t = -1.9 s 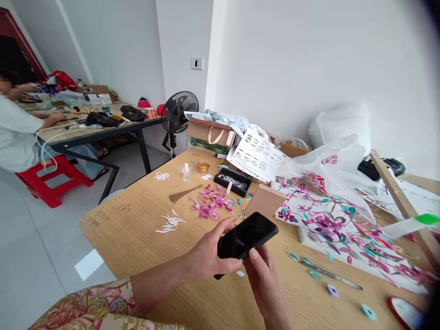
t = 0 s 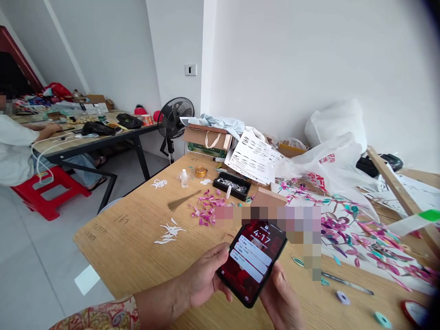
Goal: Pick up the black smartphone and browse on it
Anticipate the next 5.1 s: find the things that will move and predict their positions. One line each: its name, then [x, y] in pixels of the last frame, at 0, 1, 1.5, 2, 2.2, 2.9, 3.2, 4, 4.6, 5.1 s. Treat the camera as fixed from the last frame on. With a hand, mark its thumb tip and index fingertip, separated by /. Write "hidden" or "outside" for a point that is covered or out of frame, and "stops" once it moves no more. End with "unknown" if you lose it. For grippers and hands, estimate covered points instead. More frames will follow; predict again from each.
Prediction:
black smartphone: [252, 259] [247, 251] [249, 252] [251, 252] [248, 244] [252, 244] [253, 242] [255, 242] [255, 250] [253, 246]
left hand: [227, 250]/[240, 254] [223, 245]/[237, 246] [225, 246]/[239, 248] [226, 244]/[239, 248] [225, 238]/[240, 243] [230, 238]/[243, 242] [231, 237]/[243, 241] [232, 240]/[245, 243] [232, 244]/[243, 246] [229, 240]/[242, 245]
right hand: [275, 270]/[262, 245] [252, 273]/[250, 247] [255, 266]/[255, 262] [266, 261]/[255, 256] [262, 262]/[255, 251] [257, 258]/[256, 250] [247, 262]/[257, 243] [243, 261]/[254, 244] [254, 253]/[257, 241] [254, 260]/[257, 244]

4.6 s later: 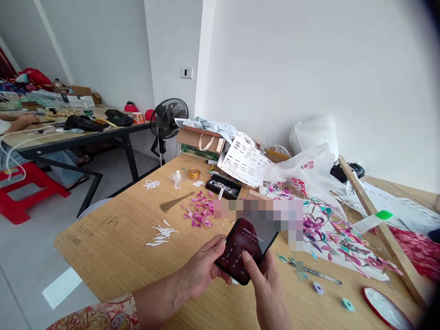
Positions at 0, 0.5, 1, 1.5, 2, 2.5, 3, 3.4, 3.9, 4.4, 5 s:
black smartphone: [246, 247] [244, 244] [244, 235] [245, 237] [243, 236] [244, 237] [245, 238] [245, 238] [244, 235] [246, 235] [245, 239]
left hand: [225, 242]/[235, 245] [222, 239]/[235, 244] [221, 234]/[233, 237] stops
right hand: [245, 251]/[248, 239] [246, 257]/[248, 242] [245, 264]/[249, 244] [235, 259]/[243, 246] [237, 264]/[244, 246] [246, 263]/[249, 245] [248, 262]/[249, 246] [251, 260]/[250, 242] [241, 262]/[248, 242] [248, 262]/[252, 244] [248, 263]/[253, 243]

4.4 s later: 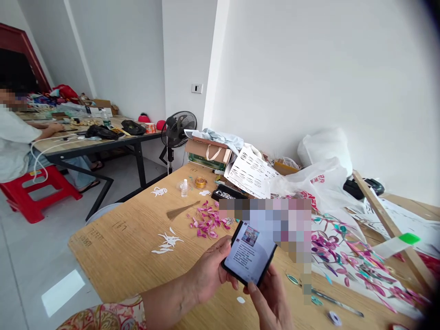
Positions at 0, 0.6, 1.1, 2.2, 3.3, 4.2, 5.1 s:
black smartphone: [252, 249] [252, 253] [260, 259] [264, 256] [259, 253] [268, 244] [270, 241]
left hand: [229, 242]/[241, 248] [230, 243]/[242, 249] [234, 250]/[245, 256] [235, 255]/[247, 260] [233, 245]/[247, 249] [243, 238]/[256, 237] [244, 235]/[258, 237]

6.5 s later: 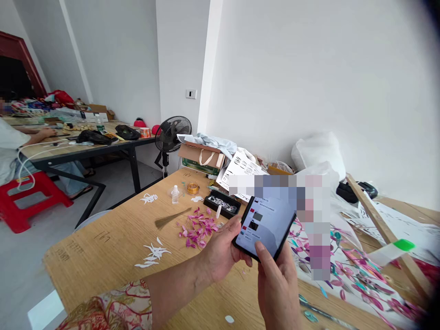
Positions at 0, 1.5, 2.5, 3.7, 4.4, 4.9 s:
right hand: [260, 240]/[271, 221] [256, 240]/[270, 222] [257, 239]/[266, 228] [259, 240]/[267, 227] [264, 242]/[273, 223] [254, 243]/[265, 229]

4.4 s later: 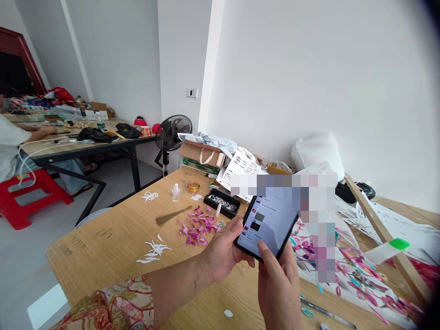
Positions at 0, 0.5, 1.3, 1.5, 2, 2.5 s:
right hand: [263, 240]/[273, 221] [254, 241]/[264, 227] [251, 239]/[263, 229] [251, 240]/[263, 227] [252, 242]/[264, 228] [256, 241]/[269, 221]

